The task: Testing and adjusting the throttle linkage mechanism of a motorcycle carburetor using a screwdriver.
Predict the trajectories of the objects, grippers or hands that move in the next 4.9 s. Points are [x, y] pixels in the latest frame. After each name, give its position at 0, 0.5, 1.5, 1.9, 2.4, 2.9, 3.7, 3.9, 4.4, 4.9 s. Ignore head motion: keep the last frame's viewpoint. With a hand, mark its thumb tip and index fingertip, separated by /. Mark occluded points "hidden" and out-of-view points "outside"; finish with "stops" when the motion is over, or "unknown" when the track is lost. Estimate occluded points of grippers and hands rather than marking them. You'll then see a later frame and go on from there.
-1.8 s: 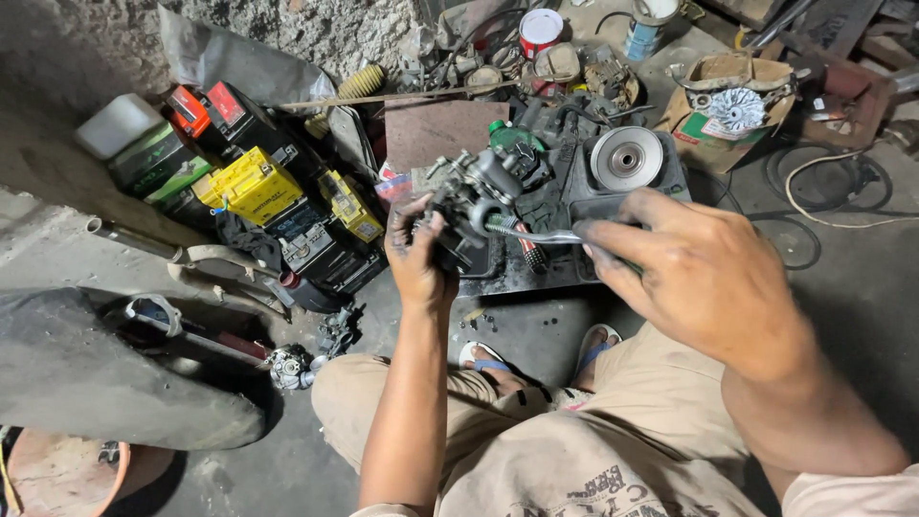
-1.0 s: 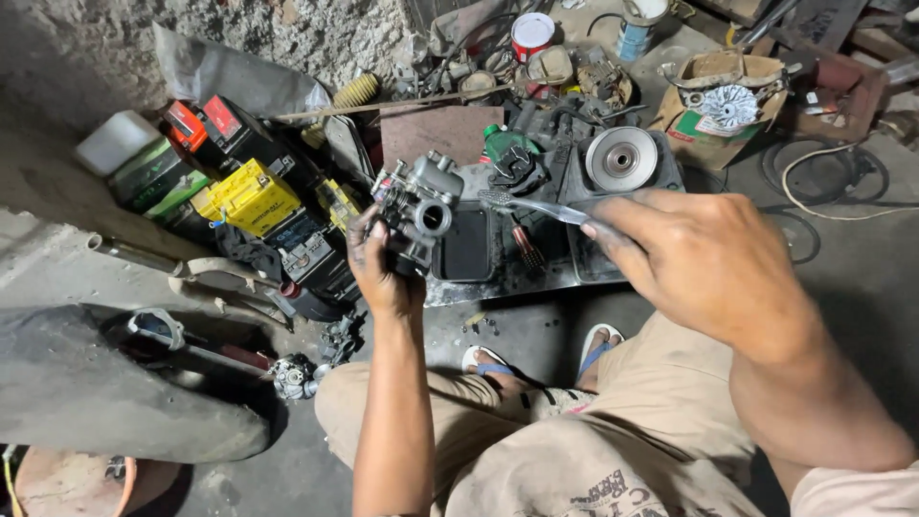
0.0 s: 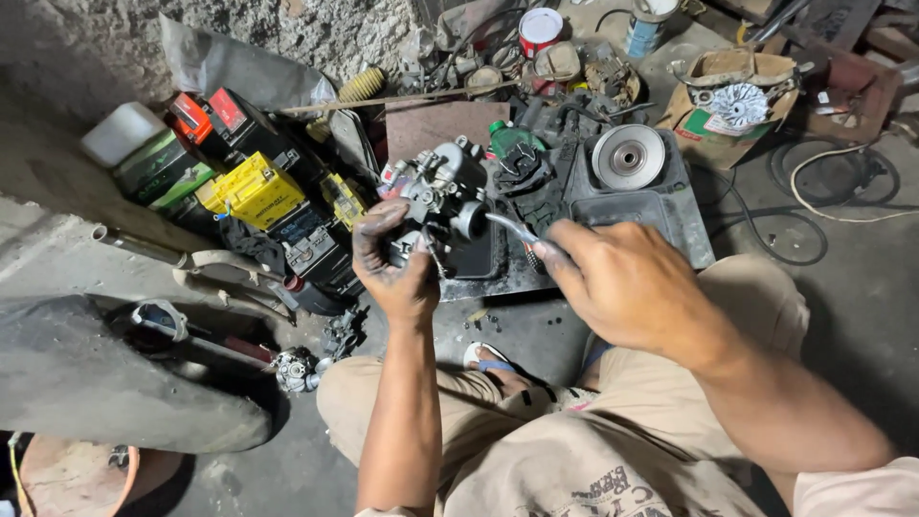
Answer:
silver motorcycle carburetor: [438, 204] [401, 203] [439, 221] [447, 227] [455, 233] [445, 231] [452, 231] stops
green-handled toothbrush: [531, 238] [561, 190] [619, 250] hidden hidden hidden hidden hidden hidden hidden
dark-handled wire brush: hidden hidden [503, 240] [559, 209] [527, 208] [546, 191] [533, 194] [532, 195] [532, 200] [526, 214]
left hand: [421, 239]/[400, 222] [370, 216]/[367, 199] [383, 232]/[405, 226] [404, 246]/[403, 241] [414, 243]/[401, 238] [404, 252]/[399, 241] [408, 251]/[401, 239] [411, 248]/[408, 236] [404, 244]/[412, 233] [411, 238]/[418, 235]
right hand: [545, 253]/[560, 254] [584, 209]/[593, 208] [514, 252]/[519, 256] [553, 207]/[551, 196] [546, 229]/[548, 213] [558, 212]/[558, 194] [556, 213]/[550, 201] [557, 214]/[553, 201] [552, 213]/[546, 205] [546, 228]/[539, 216]

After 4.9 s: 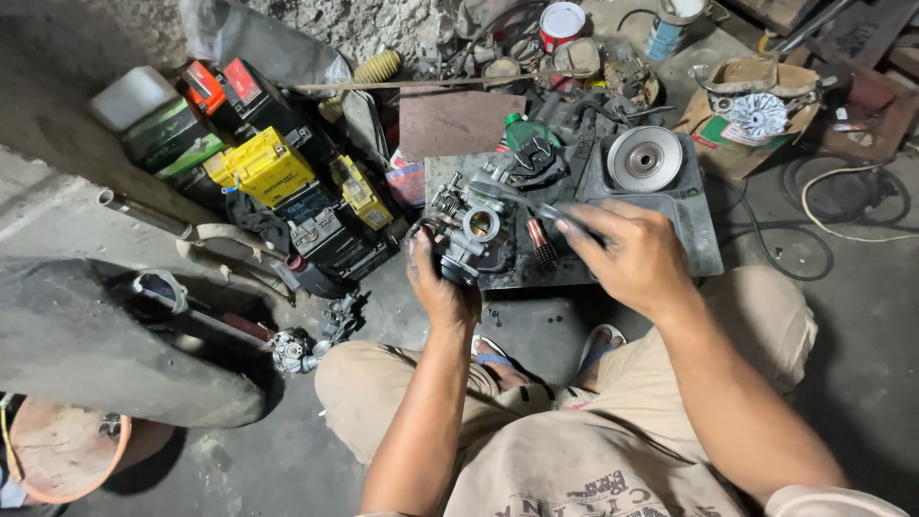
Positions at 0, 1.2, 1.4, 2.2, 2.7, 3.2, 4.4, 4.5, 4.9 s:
silver motorcycle carburetor: [470, 224] [443, 210] [440, 211] [452, 213] [450, 210] [445, 206] [441, 209] [443, 209] [450, 207]
dark-handled wire brush: [543, 211] [522, 211] [513, 223] [516, 213] [523, 209] [526, 221] [514, 250] [497, 254] [497, 251]
left hand: [425, 228]/[431, 225] [409, 229]/[432, 217] [409, 228]/[429, 218] [409, 224]/[439, 215] [400, 217]/[431, 200] [408, 218]/[433, 211] [397, 224]/[426, 213] [402, 227]/[431, 219] [398, 215]/[430, 204]
right hand: [563, 226]/[556, 214] [535, 223]/[528, 213] [533, 234]/[529, 227] [537, 229]/[531, 217] [541, 226]/[538, 218] [546, 239]/[542, 227] [537, 263]/[529, 252] [517, 265]/[509, 252] [513, 264]/[508, 250]

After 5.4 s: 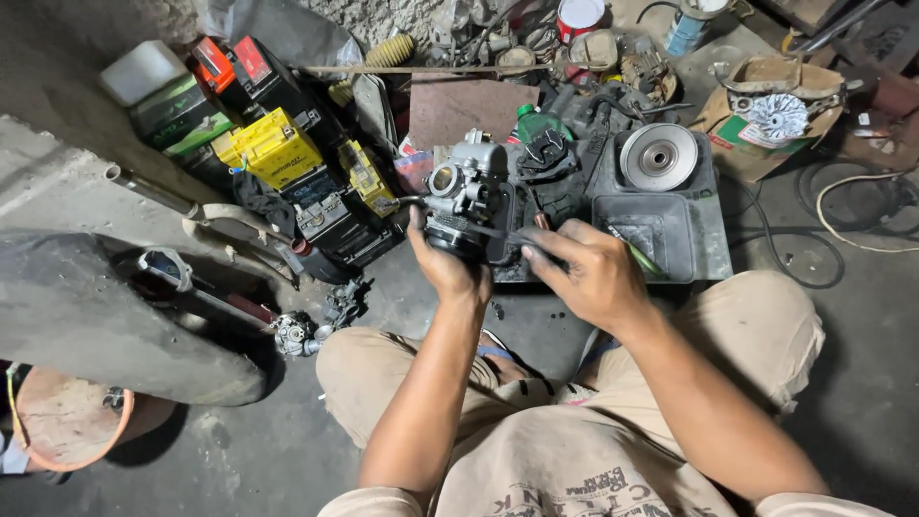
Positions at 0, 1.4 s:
silver motorcycle carburetor: [464, 194] [485, 195]
left hand: [415, 199]/[442, 193] [433, 221]/[429, 203]
right hand: [527, 250]/[522, 238] [544, 267]/[541, 239]

